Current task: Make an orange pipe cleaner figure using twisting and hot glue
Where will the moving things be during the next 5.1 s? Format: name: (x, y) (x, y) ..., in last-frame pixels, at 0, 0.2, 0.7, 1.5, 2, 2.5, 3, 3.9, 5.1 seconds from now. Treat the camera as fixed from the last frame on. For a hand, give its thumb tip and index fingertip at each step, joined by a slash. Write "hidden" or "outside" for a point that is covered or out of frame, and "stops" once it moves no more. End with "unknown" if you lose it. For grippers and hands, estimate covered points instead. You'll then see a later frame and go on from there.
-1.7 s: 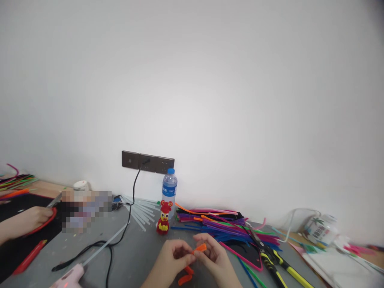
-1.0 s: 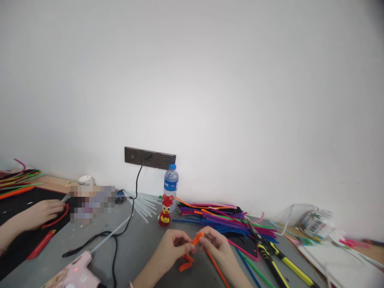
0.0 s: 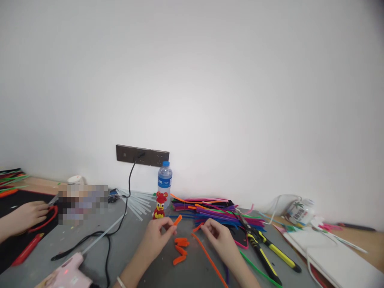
long orange pipe cleaner: (209, 258) (209, 258) (195, 244) (190, 234) (192, 231) (195, 228) (195, 227) (199, 260) (200, 265)
folded orange pipe cleaner piece: (178, 221) (181, 228) (181, 228) (185, 235) (182, 240) hidden hidden hidden hidden
folded orange pipe cleaner piece: (181, 250) (181, 250) (181, 250) (181, 250) (186, 264) hidden hidden hidden hidden
left hand: (178, 226)/(177, 237) (176, 232)/(177, 237) (175, 229)/(180, 229) (184, 238)/(184, 236) (187, 247)/(185, 242) (188, 263)/(190, 257) (191, 267)/(191, 257) (183, 227)/(182, 229) (189, 237)/(187, 237)
right hand: (199, 227)/(205, 235) (201, 244)/(202, 246) (204, 246)/(201, 247) (188, 235)/(191, 239) (192, 233)/(195, 237) (195, 227)/(197, 232) (195, 226)/(197, 233) (186, 234)/(189, 239) (183, 239)/(190, 244)

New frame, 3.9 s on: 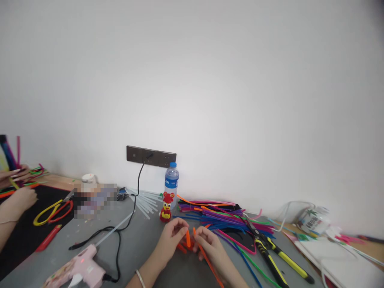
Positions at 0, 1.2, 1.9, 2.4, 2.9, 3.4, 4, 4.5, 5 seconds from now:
long orange pipe cleaner: (206, 258) (207, 262) (191, 236) (190, 236) (190, 238) (190, 241) (200, 225) (190, 229) (201, 233)
left hand: (189, 226)/(188, 229) (196, 236)/(193, 237) (188, 227)/(185, 226) (187, 224)/(184, 226) (190, 228)/(187, 230) (191, 230)/(188, 231) (191, 227)/(189, 232) (190, 226)/(184, 232) (200, 242)/(191, 246)
right hand: (193, 234)/(195, 239) (190, 238)/(196, 244) (193, 236)/(196, 241) (192, 240)/(194, 240) (193, 244)/(194, 246) (193, 247)/(194, 251) (199, 230)/(203, 234) (197, 232)/(199, 237) (201, 229)/(199, 231)

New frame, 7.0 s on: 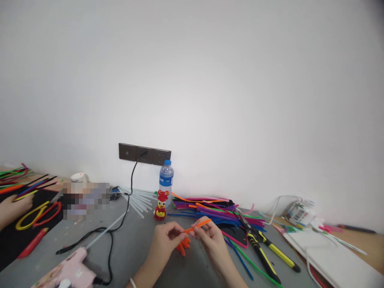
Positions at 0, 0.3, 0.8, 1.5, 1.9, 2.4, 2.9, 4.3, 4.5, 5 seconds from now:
long orange pipe cleaner: (194, 228) (194, 228) (192, 227) (190, 237) (188, 235) (191, 238) (193, 236) stops
left hand: (187, 234)/(184, 237) (186, 234)/(185, 238) (184, 227)/(181, 227) (187, 228)/(186, 234) (186, 227)/(185, 236) (194, 245)/(192, 252) (194, 249)/(191, 256) (189, 230)/(188, 238) (190, 229)/(188, 239) (192, 235)/(187, 242)
right hand: (195, 227)/(197, 227) (196, 228)/(198, 229) (193, 227)/(195, 229) (188, 237)/(185, 240) (188, 238)/(188, 241) (192, 240)/(191, 241) (190, 243)/(190, 243) (193, 229)/(195, 232) (192, 231)/(193, 233) (191, 231)/(193, 230)

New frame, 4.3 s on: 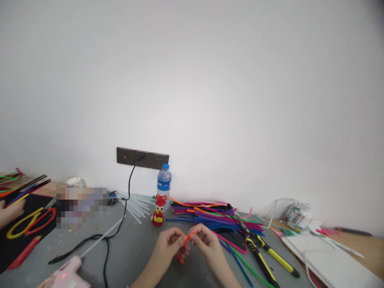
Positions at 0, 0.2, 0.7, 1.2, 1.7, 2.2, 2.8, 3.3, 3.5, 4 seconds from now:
left hand: (187, 235)/(186, 244) (188, 235)/(186, 245) (190, 241)/(185, 248) (191, 246)/(187, 249) (190, 241)/(180, 246) (190, 242)/(184, 246) (190, 242)/(186, 246) (189, 239)/(185, 244) (188, 240)/(181, 241) (184, 240)/(184, 242)

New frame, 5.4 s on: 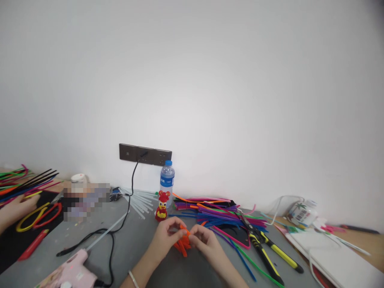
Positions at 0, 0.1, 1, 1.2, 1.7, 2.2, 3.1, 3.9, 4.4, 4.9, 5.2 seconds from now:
long orange pipe cleaner: (185, 230) (188, 231) (180, 238) (182, 233) (184, 229) (189, 233) (178, 223) (183, 229) (181, 229) (181, 231) (182, 233)
folded orange pipe cleaner piece: (182, 250) (182, 250) (189, 251) (190, 251) (190, 234) (190, 235) (179, 227) (183, 230) (181, 229) (181, 231) (182, 233)
folded orange pipe cleaner piece: hidden hidden hidden hidden hidden hidden (183, 245) (190, 230) stops
left hand: (188, 231)/(186, 232) (189, 232)/(186, 233) (179, 245)/(186, 246) (180, 236)/(184, 234) (185, 226)/(183, 226) (191, 237)/(187, 235) (183, 225)/(179, 220) (191, 236)/(186, 232) (189, 232)/(184, 232) (191, 237)/(187, 236) (192, 236)/(188, 238)
right hand: (189, 235)/(191, 240) (185, 240)/(190, 244) (197, 263)/(190, 261) (199, 257)/(190, 250) (191, 233)/(191, 232) (188, 235)/(192, 236) (189, 244)/(179, 245) (188, 232)/(188, 235) (189, 231)/(189, 234) (188, 232)/(190, 237) (189, 230)/(191, 239)

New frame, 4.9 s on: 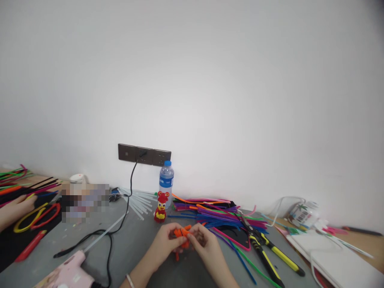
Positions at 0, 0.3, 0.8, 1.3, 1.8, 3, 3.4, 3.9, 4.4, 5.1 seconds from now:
folded orange pipe cleaner piece: (186, 230) (187, 230) (187, 230) (187, 231) (180, 237) (184, 236) (183, 236) (183, 237) (179, 234) (178, 232)
left hand: (190, 238)/(186, 237) (191, 238)/(187, 240) (191, 239)/(186, 237) (192, 239)/(188, 240) (185, 231)/(180, 234) (189, 239)/(184, 239) (189, 238)/(186, 237) (190, 241)/(186, 237) (182, 227)/(179, 228) (178, 222)/(177, 222)
right hand: (187, 233)/(189, 238) (188, 232)/(191, 241) (188, 233)/(193, 242) (188, 235)/(192, 241) (191, 235)/(183, 232) (188, 233)/(189, 232) (186, 235)/(187, 237) (184, 238)/(189, 241) (184, 252)/(179, 254) (186, 255)/(180, 257)

